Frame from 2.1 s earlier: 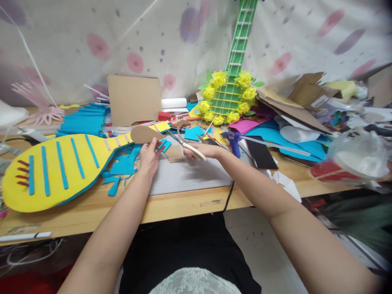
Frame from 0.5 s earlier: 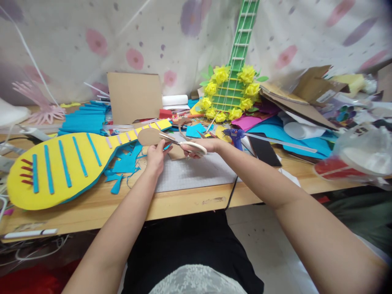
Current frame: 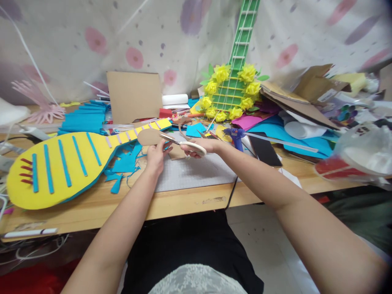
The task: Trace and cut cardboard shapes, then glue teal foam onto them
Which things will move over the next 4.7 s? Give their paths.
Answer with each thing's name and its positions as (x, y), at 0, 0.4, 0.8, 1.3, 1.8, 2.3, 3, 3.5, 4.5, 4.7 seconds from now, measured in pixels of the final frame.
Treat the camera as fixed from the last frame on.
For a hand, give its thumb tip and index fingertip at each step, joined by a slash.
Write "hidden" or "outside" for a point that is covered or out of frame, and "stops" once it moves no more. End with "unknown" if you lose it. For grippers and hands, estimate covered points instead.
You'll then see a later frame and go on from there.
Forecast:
rounded cardboard cutout: (149, 136) (150, 138) (150, 137) (149, 137) (152, 136) (152, 137) (157, 137) stops
left hand: (166, 138)/(166, 138) (166, 139)/(166, 139) (166, 139)/(166, 138) (159, 136)/(161, 140) (164, 136)/(164, 142) (163, 137)/(165, 142) (170, 138)/(170, 144) stops

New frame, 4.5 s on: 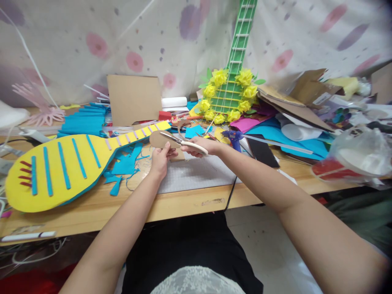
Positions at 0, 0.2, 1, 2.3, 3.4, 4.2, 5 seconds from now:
left hand: (171, 140)/(172, 147) (170, 139)/(170, 146) (166, 141)/(162, 142) (170, 141)/(169, 143) stops
right hand: (178, 150)/(190, 151) (182, 147)/(188, 157) (188, 149)/(191, 161) (180, 151)/(186, 158) (177, 150)/(184, 155) (177, 150)/(187, 157) (176, 150)/(190, 153)

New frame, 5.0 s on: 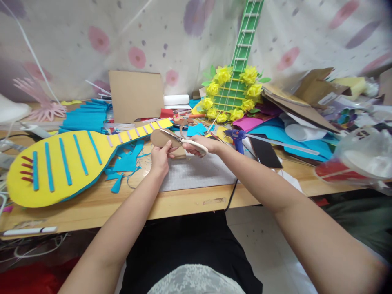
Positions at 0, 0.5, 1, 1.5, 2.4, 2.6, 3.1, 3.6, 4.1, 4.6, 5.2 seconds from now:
white-handled scissors: (186, 141) (187, 141) (188, 141) (188, 141) (191, 142) (192, 142) (192, 141) (194, 141) (195, 139) (196, 135) (200, 133)
rounded cardboard cutout: (163, 139) (164, 139) (166, 140) (168, 141) (170, 141) (171, 141) (174, 143) (176, 144) (175, 144) (177, 141) (178, 142)
left hand: (172, 141)/(171, 142) (172, 141)/(172, 142) (175, 143)/(174, 142) (179, 143)/(177, 144) (181, 144)/(179, 146) (181, 144)/(179, 146) (184, 147)/(182, 147) (185, 149)/(183, 147) (185, 149)/(183, 148) (185, 144)/(182, 144) (185, 146)/(183, 146)
right hand: (178, 148)/(192, 151) (179, 148)/(193, 152) (182, 148)/(193, 152) (180, 146)/(192, 152) (184, 149)/(195, 150) (185, 148)/(196, 151) (186, 150)/(196, 148) (187, 149)/(200, 150) (191, 147)/(203, 150) (189, 140)/(200, 143) (193, 139)/(205, 142)

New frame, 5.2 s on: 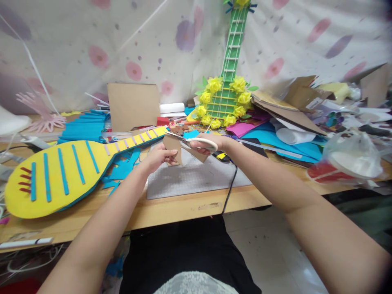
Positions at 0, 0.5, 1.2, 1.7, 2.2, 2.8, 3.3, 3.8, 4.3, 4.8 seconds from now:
white-handled scissors: (193, 140) (192, 142) (187, 144) (191, 145) (192, 145) (193, 146) (186, 147) (185, 147) (187, 147) (189, 147)
rounded cardboard cutout: (173, 149) (171, 149) (170, 149) (171, 152) (171, 154) (165, 156) (156, 144) (156, 147) (157, 148) (160, 147)
left hand: (179, 152)/(178, 153) (178, 155)/(176, 155) (178, 156)/(176, 154) (178, 157)/(174, 159) (174, 160)/(172, 159) (166, 163)/(164, 159) (162, 141)/(164, 143) (166, 144)/(168, 149) stops
right hand: (186, 146)/(198, 149) (189, 146)/(195, 154) (181, 147)/(190, 157) (184, 149)/(194, 154) (189, 147)/(199, 153) (191, 149)/(199, 155) (182, 146)/(187, 157) (179, 148)/(185, 156) (181, 150)/(191, 156) (183, 153)/(193, 155)

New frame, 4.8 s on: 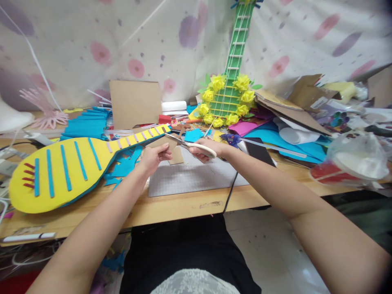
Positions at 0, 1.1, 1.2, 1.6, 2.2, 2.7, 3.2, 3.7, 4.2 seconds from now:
white-handled scissors: (191, 145) (190, 143) (186, 142) (190, 133) (190, 140) (187, 143) (186, 144) (195, 137) (190, 140)
rounded cardboard cutout: (162, 145) (148, 149) (150, 154) (148, 153) stops
curved cardboard strip: hidden (173, 155) (173, 155) (173, 148) (171, 146) (170, 150) (169, 152) (178, 133) (175, 131)
left hand: (169, 144)/(169, 149) (154, 151)/(148, 154) (156, 156)/(147, 159) (165, 140)/(160, 150) (173, 141)/(172, 142) (171, 141)/(170, 142) (170, 141)/(169, 143) (182, 149)/(177, 147) (177, 147)/(172, 145)
right hand: (185, 151)/(195, 154) (183, 151)/(191, 145) (180, 151)/(186, 144) (180, 146)/(185, 141) (178, 152)/(186, 145) (177, 156)/(184, 149) (177, 154)/(183, 150) (181, 143)/(189, 142) (182, 145)/(189, 145)

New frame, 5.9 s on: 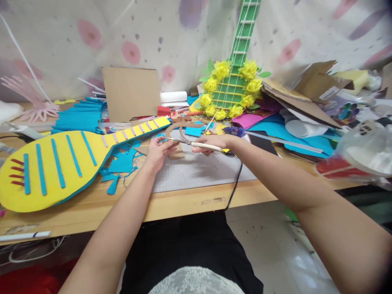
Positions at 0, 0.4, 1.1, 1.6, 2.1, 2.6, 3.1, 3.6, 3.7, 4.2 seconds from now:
left hand: (174, 142)/(165, 138) (173, 143)/(164, 140) (174, 141)/(163, 140) (174, 141)/(162, 141) (174, 142)/(162, 142) (174, 143)/(162, 143) (174, 144)/(163, 144) (176, 140)/(173, 144) stops

